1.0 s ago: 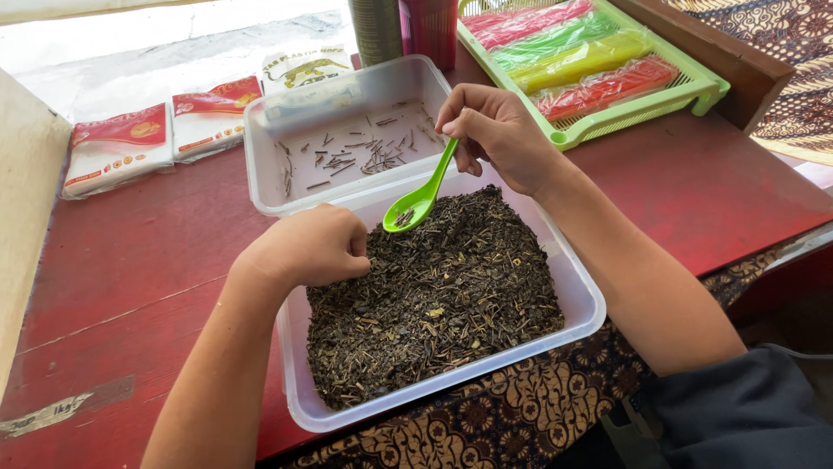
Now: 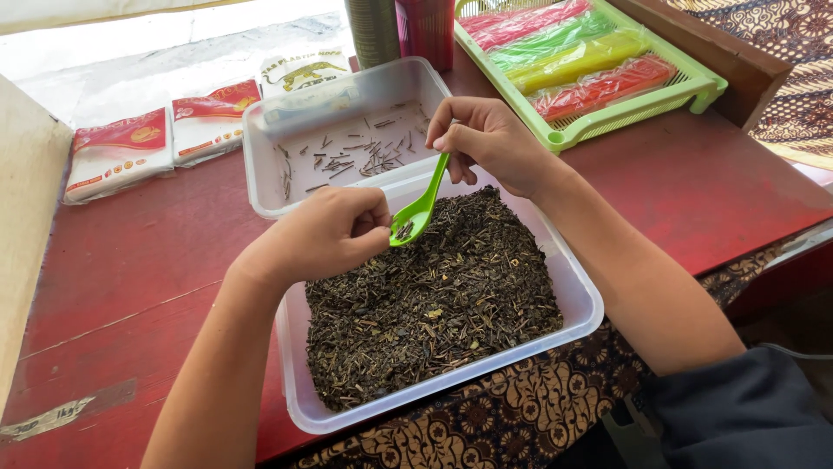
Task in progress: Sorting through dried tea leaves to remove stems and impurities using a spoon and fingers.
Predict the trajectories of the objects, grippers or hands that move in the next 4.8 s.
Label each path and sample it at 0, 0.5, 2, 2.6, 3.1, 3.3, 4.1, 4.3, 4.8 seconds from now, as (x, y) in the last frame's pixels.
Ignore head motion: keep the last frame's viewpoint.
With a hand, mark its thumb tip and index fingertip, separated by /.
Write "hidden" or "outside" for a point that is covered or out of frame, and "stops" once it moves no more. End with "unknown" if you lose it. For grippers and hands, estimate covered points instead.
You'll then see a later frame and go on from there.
green plastic spoon: (424, 206) (424, 210) (422, 183) (419, 178) (425, 180) (426, 180) (428, 180) stops
left hand: (392, 233)/(375, 239) (396, 236)/(378, 236) (360, 188)/(347, 214) (382, 217)/(366, 219) (410, 264)/(439, 242) (410, 259)/(408, 266) (389, 254)/(394, 256) (389, 258)/(396, 255) (392, 259)/(390, 258)
right hand: (435, 143)/(430, 140) (434, 149)/(427, 146) (447, 119)/(453, 124) (454, 115)/(454, 118) (456, 113)/(454, 115) (457, 113)/(455, 115) stops

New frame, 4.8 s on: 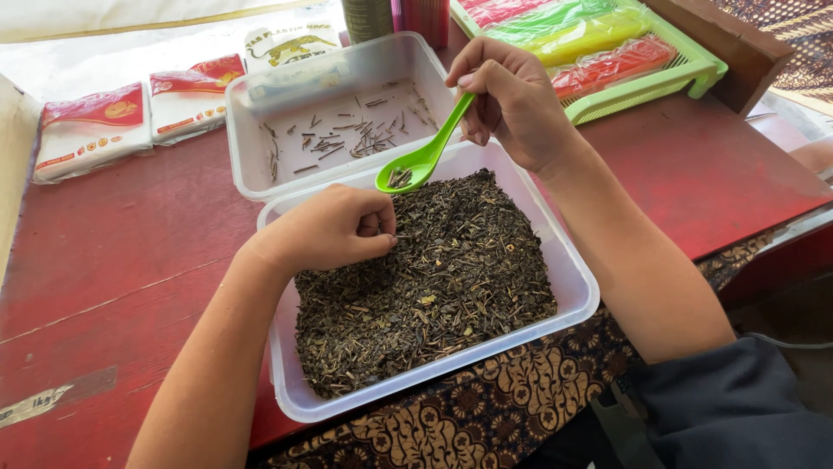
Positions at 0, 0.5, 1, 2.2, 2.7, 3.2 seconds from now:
green plastic spoon: (427, 155) (442, 140) (429, 173) (426, 174) (430, 159) (432, 158)
thin dried tea stem: hidden (414, 223) (401, 170) (392, 189) (392, 172) (394, 171)
left hand: (385, 244)/(383, 243) (403, 230)/(388, 235) (388, 187)/(377, 192) (380, 189)/(376, 190) (389, 191)/(381, 192) (387, 189)/(379, 194)
right hand: (461, 87)/(458, 87) (478, 72)/(475, 76) (451, 105)/(444, 109) (449, 104)/(442, 107) (458, 93)/(454, 94) (464, 91)/(457, 92)

